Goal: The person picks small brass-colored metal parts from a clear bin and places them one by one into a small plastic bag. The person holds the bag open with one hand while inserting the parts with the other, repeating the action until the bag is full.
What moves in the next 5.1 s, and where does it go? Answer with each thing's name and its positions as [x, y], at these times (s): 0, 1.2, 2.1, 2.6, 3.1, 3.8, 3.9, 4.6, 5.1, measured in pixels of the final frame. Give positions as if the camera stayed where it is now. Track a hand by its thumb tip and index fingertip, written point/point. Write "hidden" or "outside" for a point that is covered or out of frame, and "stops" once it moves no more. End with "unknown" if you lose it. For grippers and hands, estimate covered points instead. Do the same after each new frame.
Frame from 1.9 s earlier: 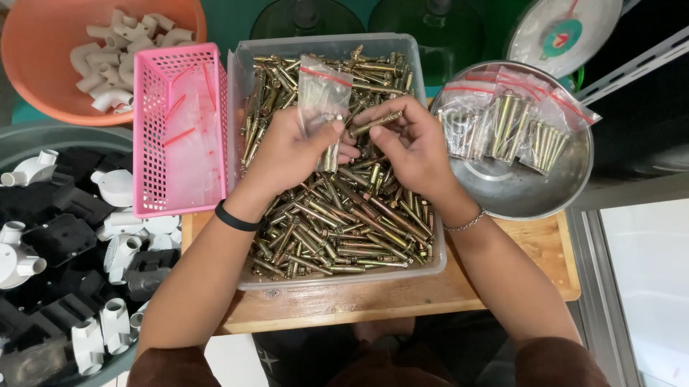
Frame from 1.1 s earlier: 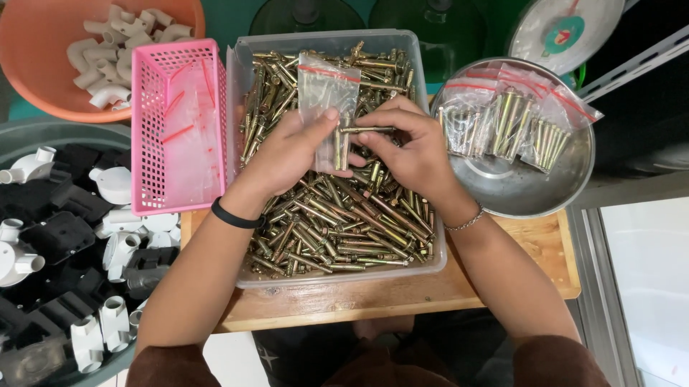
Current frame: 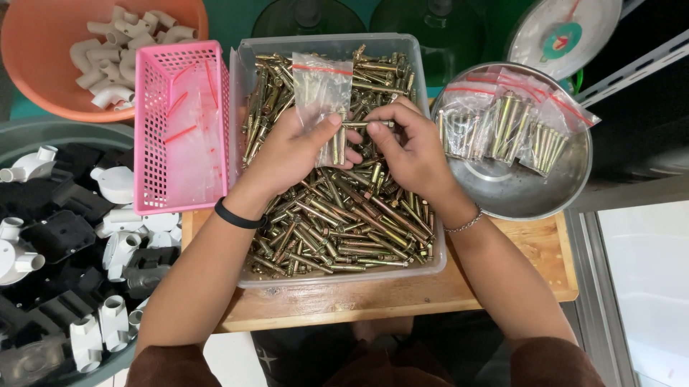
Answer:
small clear zip bag with red stripe: [323, 110] [323, 109] [325, 109] [326, 110] [336, 117] [348, 132] [351, 133] [344, 143] [346, 127]
brass-colored anchor bolt: [367, 124] [366, 121] [368, 124] [372, 122] [374, 123] [401, 94] [398, 97] [351, 155] hidden
left hand: [337, 120]/[352, 118] [335, 119]/[352, 118] [338, 125]/[353, 120] [339, 130]/[354, 117] [348, 143]/[361, 129] [348, 140]/[366, 138] [348, 140]/[367, 139] [350, 127]/[370, 142] [351, 140]/[371, 128]
right hand: [375, 119]/[367, 117] [374, 122]/[366, 118] [372, 124]/[365, 117] [378, 120]/[371, 108] [377, 124]/[395, 99] [424, 92]/[432, 79] [420, 93]/[428, 81] [359, 136]/[361, 127] [395, 109]/[399, 97]

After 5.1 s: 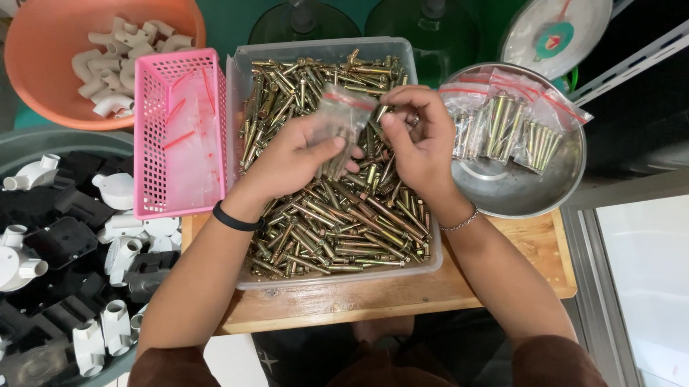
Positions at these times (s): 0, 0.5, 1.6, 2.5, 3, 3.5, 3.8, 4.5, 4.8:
small clear zip bag with red stripe: [339, 129] [302, 101] [300, 98] [318, 106] [334, 119] stops
left hand: [345, 142]/[364, 130] [321, 118]/[322, 113] [318, 108]/[315, 103] [326, 125]/[334, 115] [343, 143]/[359, 126] [343, 159]/[357, 130] [342, 157]/[354, 130] [342, 153]/[350, 131] [340, 151]/[347, 133]
right hand: [387, 111]/[391, 99] [345, 176]/[335, 134] [370, 150]/[343, 133] [350, 146]/[355, 133] [349, 152]/[354, 138] [347, 156]/[351, 134] [354, 153]/[355, 118] [359, 143]/[352, 131] [363, 141]/[351, 131]

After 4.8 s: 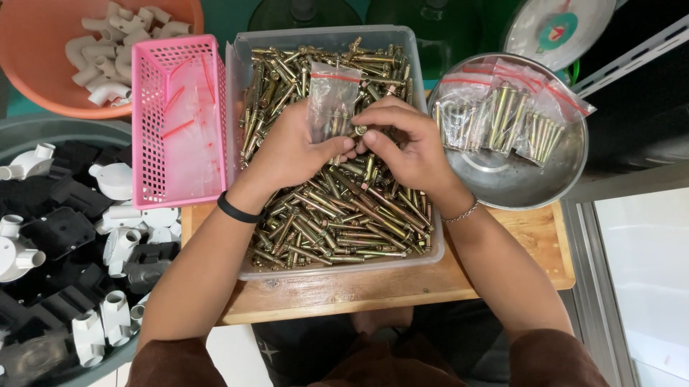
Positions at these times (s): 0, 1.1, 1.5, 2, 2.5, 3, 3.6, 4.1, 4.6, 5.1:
left hand: [342, 141]/[350, 122] [341, 139]/[348, 120] [343, 136]/[350, 119] [342, 138]/[352, 119] [344, 140]/[355, 122] [344, 139]/[353, 121] [344, 143]/[356, 123] [346, 143]/[355, 124] [347, 133]/[355, 113] [339, 109]/[362, 116]

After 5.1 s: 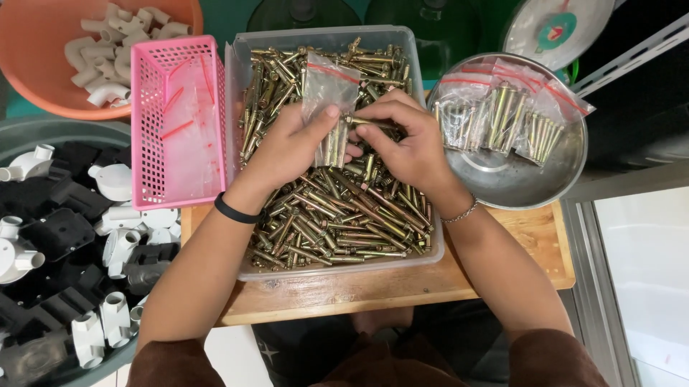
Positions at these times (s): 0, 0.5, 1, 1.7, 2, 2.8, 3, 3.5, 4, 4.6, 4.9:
left hand: [339, 109]/[362, 116] [340, 115]/[353, 120] [341, 114]/[352, 120] [340, 118]/[351, 117] [338, 117]/[349, 112] [338, 116]/[351, 115] [339, 117]/[351, 114] [340, 124]/[352, 116] [339, 127]/[348, 113] [354, 119]/[361, 126] [341, 115]/[352, 120]

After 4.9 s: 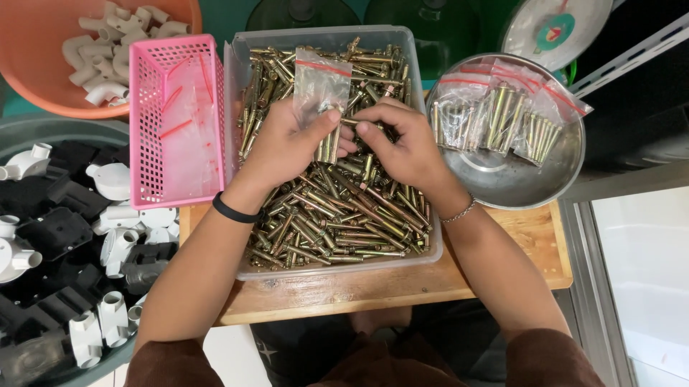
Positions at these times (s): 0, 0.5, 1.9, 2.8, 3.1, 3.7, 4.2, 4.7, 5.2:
left hand: [341, 114]/[351, 120] [336, 115]/[349, 118] [335, 114]/[347, 116] [336, 116]/[350, 121] [336, 117]/[350, 122] [334, 118]/[348, 116] [336, 121]/[348, 113] [339, 115]/[355, 108] [349, 113]/[361, 107]
right hand: [357, 122]/[349, 121] [362, 118]/[356, 110] [366, 114]/[359, 111] [363, 115]/[357, 111] [362, 117]/[358, 109] [362, 116]/[356, 109] [358, 119]/[352, 113] [355, 129]/[355, 118] [354, 130]/[357, 124]

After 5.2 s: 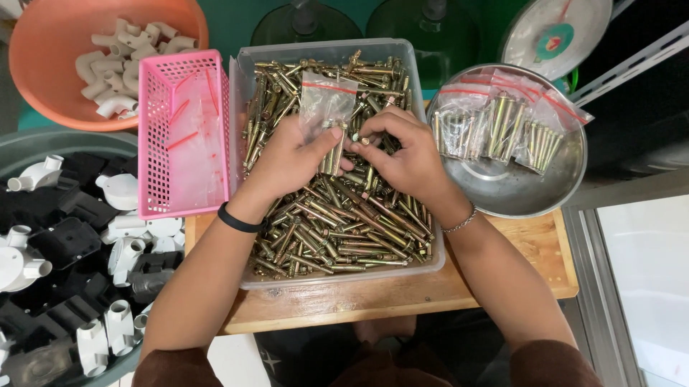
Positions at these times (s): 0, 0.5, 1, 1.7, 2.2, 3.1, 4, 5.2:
small clear zip bag with red stripe: [326, 121] [324, 121] [323, 118] [322, 112] [325, 114] [325, 113] [345, 130] [350, 147]
brass-colored anchor bolt: [361, 140] [363, 138] [364, 137] [364, 134] [364, 135] [365, 137] [393, 102] [370, 122]
left hand: [350, 125]/[362, 120] [334, 130]/[349, 118] [345, 141]/[350, 122] [343, 141]/[352, 124] [342, 141]/[352, 122] [344, 134]/[354, 128] [341, 136]/[357, 130] [349, 138]/[366, 139]
right hand: [356, 142]/[358, 135] [358, 140]/[359, 131] [359, 135]/[354, 128] [357, 136]/[355, 127] [357, 137]/[362, 131] [357, 141]/[366, 138] [411, 99]/[400, 96] [384, 117]/[394, 97]

